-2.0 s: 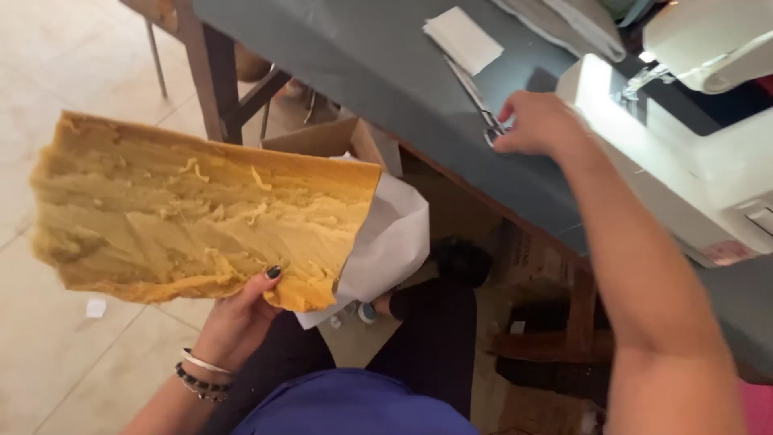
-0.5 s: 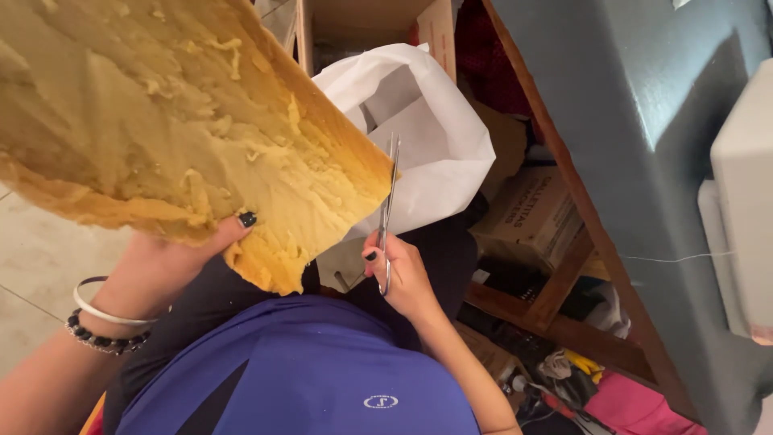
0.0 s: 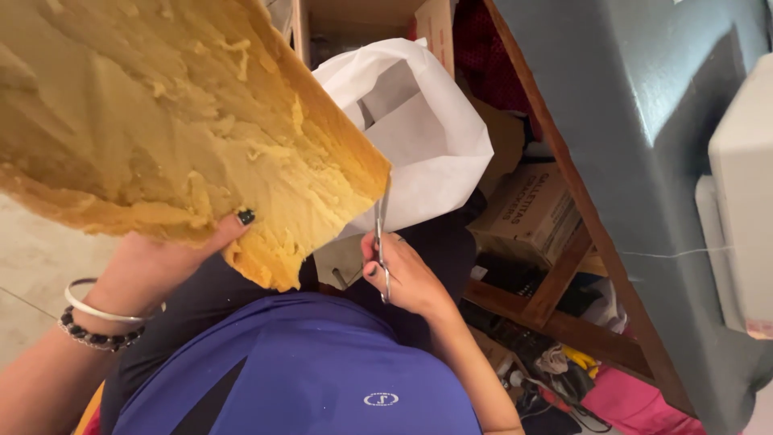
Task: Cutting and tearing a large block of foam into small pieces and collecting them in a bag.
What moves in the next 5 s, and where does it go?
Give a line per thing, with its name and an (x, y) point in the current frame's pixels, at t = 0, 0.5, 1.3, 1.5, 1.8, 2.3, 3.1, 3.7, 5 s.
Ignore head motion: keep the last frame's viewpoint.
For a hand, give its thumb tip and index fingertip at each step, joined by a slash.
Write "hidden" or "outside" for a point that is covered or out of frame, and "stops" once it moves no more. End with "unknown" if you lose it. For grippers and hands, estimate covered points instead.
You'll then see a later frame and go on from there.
large yellow foam block: (175, 127) (167, 119) (166, 119) (173, 112) (157, 110) (170, 113) (162, 130) (174, 122) (172, 106)
metal scissors: (379, 232) (378, 218) (369, 216) (377, 218) (379, 232) (368, 223) (368, 221) (370, 227) (379, 221)
left hand: (234, 235)/(243, 195) (238, 214)/(233, 183) (229, 217)/(223, 214) (236, 210)/(230, 163) (217, 216)/(224, 197) (233, 213)/(238, 191) (236, 221)/(239, 217) (252, 232)/(250, 189) (241, 225)/(229, 238)
right hand: (369, 264)/(372, 263) (361, 236)/(361, 253) (350, 247)/(371, 253) (363, 239)/(362, 254) (387, 262)/(367, 275) (356, 245)/(353, 261) (347, 238)/(355, 252) (353, 252)/(358, 266) (373, 260)/(374, 264)

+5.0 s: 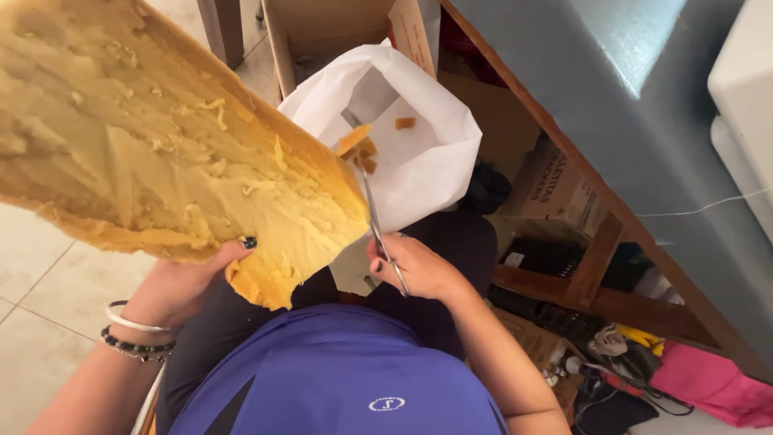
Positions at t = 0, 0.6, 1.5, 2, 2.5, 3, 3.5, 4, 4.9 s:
large yellow foam block: (163, 151) (192, 135) (169, 143) (176, 141) (190, 127) (159, 144) (160, 169) (153, 160) (161, 191)
metal scissors: (374, 224) (374, 216) (370, 221) (376, 244) (374, 252) (378, 233) (366, 219) (364, 231) (363, 224)
left hand: (244, 248)/(235, 262) (245, 239)/(251, 215) (257, 239)/(247, 213) (270, 246)/(263, 211) (263, 235)/(257, 203) (250, 236)/(225, 199) (296, 232)/(255, 200) (262, 241)/(247, 211) (281, 241)/(242, 204)
right hand: (371, 262)/(379, 265) (372, 245)/(366, 255) (354, 245)/(364, 265) (361, 265)/(371, 262) (352, 250)/(364, 277) (359, 278)/(379, 262) (347, 244)/(366, 254) (354, 259)/(360, 265) (341, 261)/(372, 250)

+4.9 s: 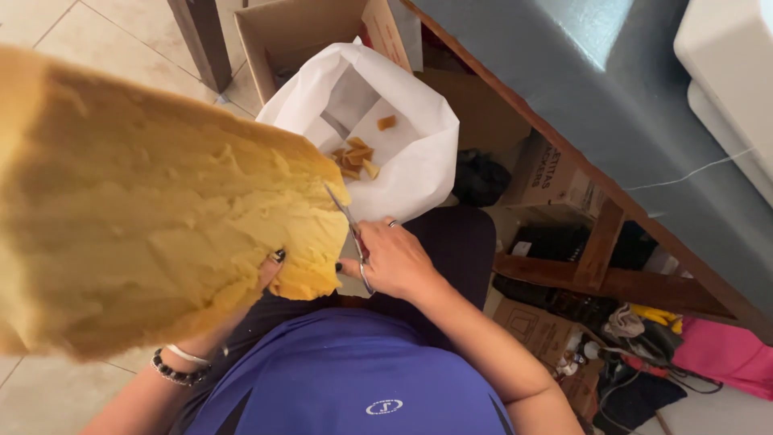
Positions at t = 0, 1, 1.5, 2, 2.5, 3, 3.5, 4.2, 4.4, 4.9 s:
large yellow foam block: (151, 211) (162, 171) (151, 186) (158, 172) (166, 174) (170, 162) (175, 162) (144, 191) (125, 195) (139, 231)
metal scissors: (353, 226) (357, 238) (355, 227) (356, 223) (361, 231) (361, 217) (366, 235) (386, 197) (357, 217) (339, 252)
left hand: (272, 249)/(232, 217) (267, 256)/(245, 227) (277, 247)/(238, 214) (278, 249)/(258, 228) (281, 259)/(251, 223) (263, 262)/(241, 240) (273, 263)/(246, 239) (238, 242)/(220, 212) (265, 248)/(233, 208) (302, 201)/(277, 180)
right hand: (334, 263)/(364, 251) (337, 252)/(353, 269) (339, 268)/(369, 248) (341, 247)/(349, 262) (338, 264)/(362, 255) (350, 237)/(361, 262) (349, 257)/(364, 263) (376, 221)/(355, 228) (342, 257)/(342, 245) (322, 295)/(327, 283)

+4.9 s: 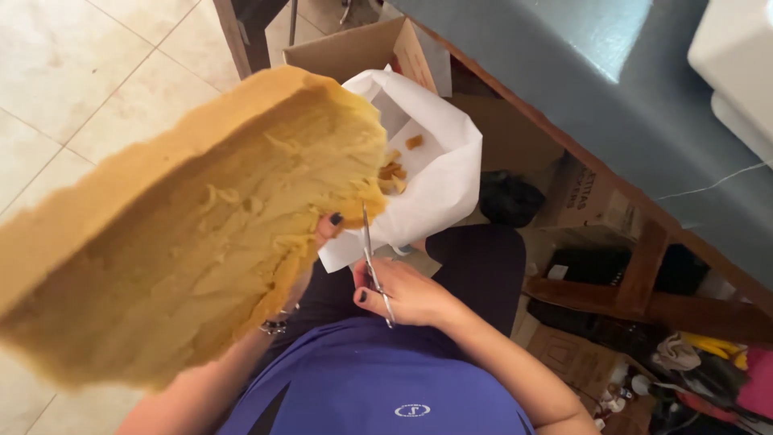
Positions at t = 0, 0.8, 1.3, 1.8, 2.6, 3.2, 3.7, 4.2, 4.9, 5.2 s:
large yellow foam block: (199, 230) (213, 224) (219, 216) (261, 264) (281, 267) (266, 275) (241, 259) (396, 148) outside outside
metal scissors: (368, 256) (374, 235) (371, 232) (366, 251) (384, 246) (389, 254) (407, 250) (454, 240) (471, 252) (429, 246)
narrow yellow foam strip: hidden hidden hidden hidden hidden (405, 250) (389, 179) (428, 149) (500, 94) (356, 185)
left hand: (336, 208)/(315, 190) (348, 220)/(323, 199) (318, 275)/(324, 263) (323, 237)/(316, 184) (343, 243)/(350, 174) (337, 262)/(380, 240) (303, 242)/(372, 192) unknown
right hand: (351, 294)/(357, 286) (351, 262)/(359, 267) (356, 269)/(377, 271) (364, 286)/(396, 278) (367, 281)/(393, 275) (376, 286)/(408, 272) (411, 308)/(429, 286) (438, 265)/(436, 272) (458, 281)/(445, 282) (412, 297)/(413, 276)

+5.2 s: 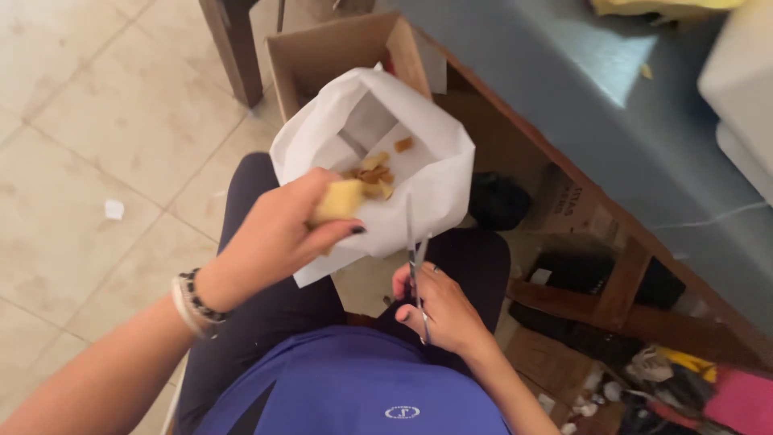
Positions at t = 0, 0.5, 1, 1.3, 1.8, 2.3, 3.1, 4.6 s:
metal scissors: (414, 263) (387, 247) (388, 252) (384, 237) (380, 253) (391, 244) (384, 237) (389, 233)
narrow yellow foam strip: (338, 201) (352, 218) (333, 205) (344, 212) (345, 208) (347, 204) (361, 207) (357, 192)
left hand: (355, 229)/(349, 192) (354, 247)/(345, 211) (318, 218)/(319, 199) (332, 222)/(336, 207) (331, 212)/(337, 195) (333, 208)/(341, 193) (356, 209)/(361, 192) (362, 201)/(362, 169)
right hand: (394, 319)/(396, 292) (365, 281)/(387, 280) (376, 279)/(382, 286) (365, 269)/(377, 275) (366, 282)/(373, 280) (377, 271)/(380, 279) (371, 270)/(384, 277) (378, 264)/(384, 278)

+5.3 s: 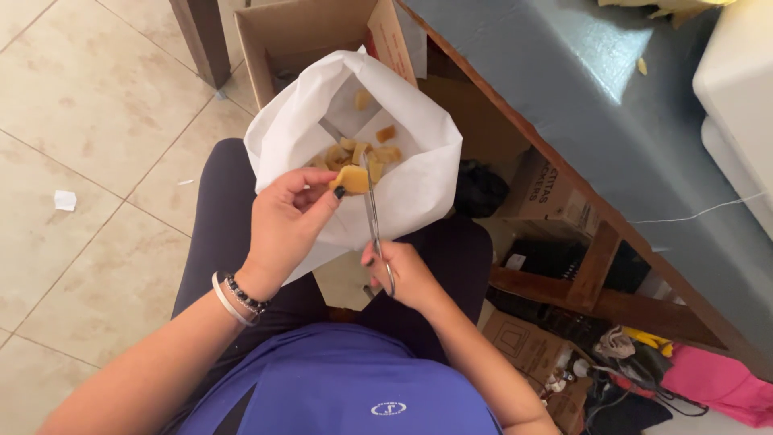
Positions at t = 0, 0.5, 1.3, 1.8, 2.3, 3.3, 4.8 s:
large yellow foam block: (667, 6) (667, 6) (667, 6) outside outside (274, 156) (292, 319)
metal scissors: (373, 225) (366, 229) (397, 253) (456, 294) (482, 314) (404, 259) (385, 306)
left hand: (342, 191)/(333, 172) (338, 187)/(339, 176) (372, 175)/(374, 155) outside (735, 1)/outside (363, 275)/(342, 204) (320, 303)/(330, 268)
right hand: (363, 255)/(364, 267) (356, 262)/(360, 272) (382, 283)/(386, 291) (426, 323)/(432, 329) (461, 340)/(455, 339) (372, 296)/(394, 297) (370, 338)/(396, 314)

